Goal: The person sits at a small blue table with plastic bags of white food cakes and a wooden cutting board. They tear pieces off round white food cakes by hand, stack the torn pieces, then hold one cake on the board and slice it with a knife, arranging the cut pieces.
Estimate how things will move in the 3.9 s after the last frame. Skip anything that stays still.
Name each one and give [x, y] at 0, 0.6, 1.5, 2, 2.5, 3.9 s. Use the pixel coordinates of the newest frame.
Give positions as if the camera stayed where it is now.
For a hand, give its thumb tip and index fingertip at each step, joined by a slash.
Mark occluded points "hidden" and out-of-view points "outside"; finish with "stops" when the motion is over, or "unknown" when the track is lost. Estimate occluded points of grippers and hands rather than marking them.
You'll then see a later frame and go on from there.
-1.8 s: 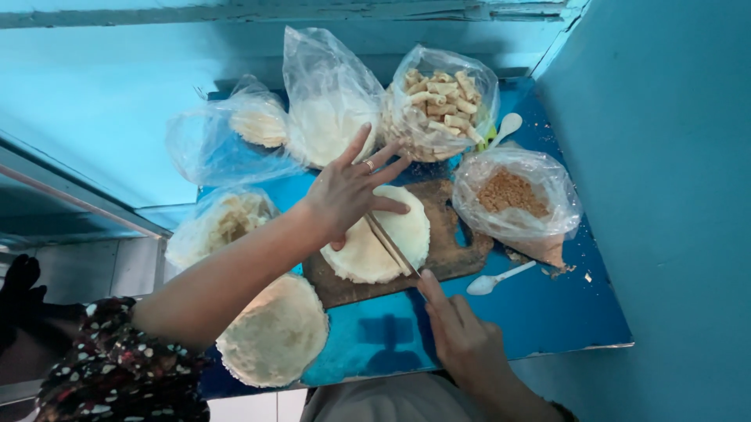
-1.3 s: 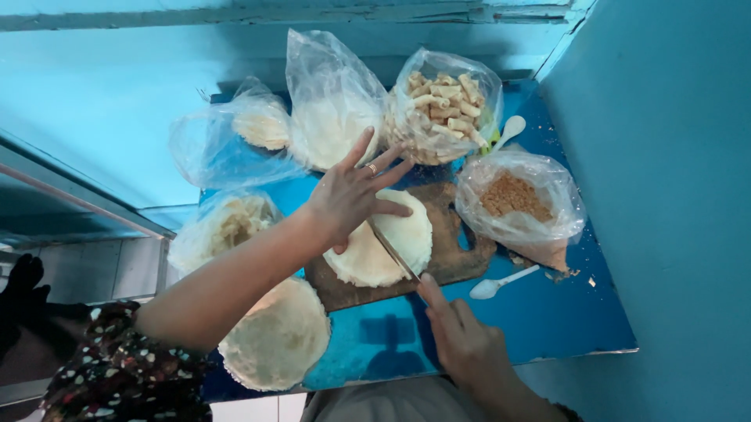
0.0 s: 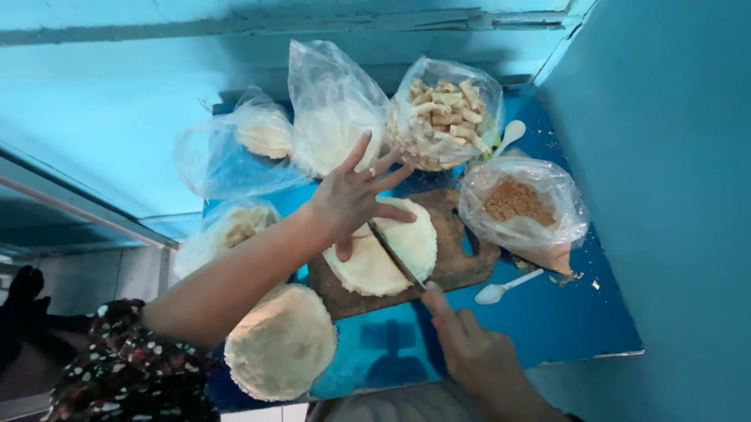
kitchen knife with wooden handle: [420, 284] [427, 282] [414, 281] [435, 307] [607, 325] [584, 275]
left hand: [338, 259]/[412, 219] [333, 257]/[411, 219] [334, 257]/[411, 218] [335, 255]/[409, 216] [337, 258]/[408, 211] [379, 313]/[382, 274]
right hand: [437, 325]/[431, 286] [442, 321]/[437, 283] [423, 319]/[419, 282] [450, 351]/[450, 313] [624, 373]/[637, 339] [551, 318]/[573, 284]

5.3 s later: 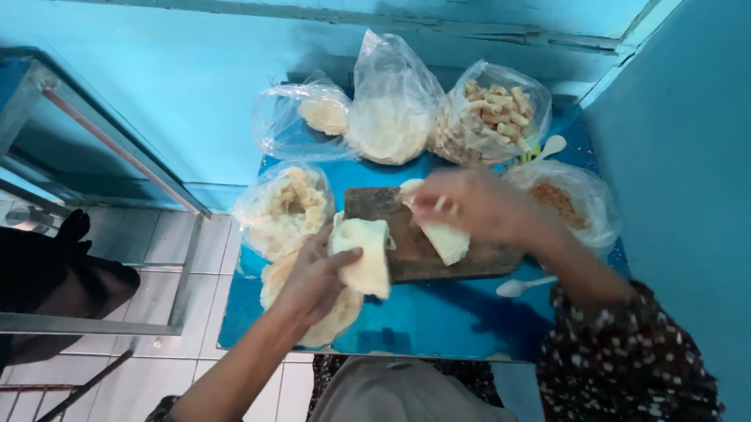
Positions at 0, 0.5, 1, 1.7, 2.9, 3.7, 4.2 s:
half-round white food cake with torn edge: [363, 253] [336, 267] [308, 274] [311, 278] [301, 277] stops
half-round white food cake: [442, 231] [440, 224] [441, 224] [444, 233] [422, 242] stops
left hand: [362, 251]/[363, 220] [329, 262]/[341, 218] [296, 270]/[315, 217] [302, 275]/[318, 225] [287, 277]/[298, 222] stops
right hand: [421, 220]/[419, 210] [425, 210]/[408, 179] [425, 212]/[423, 181] [431, 219]/[431, 194] [452, 238]/[451, 208] [396, 243]/[401, 240] [395, 242]/[397, 238]

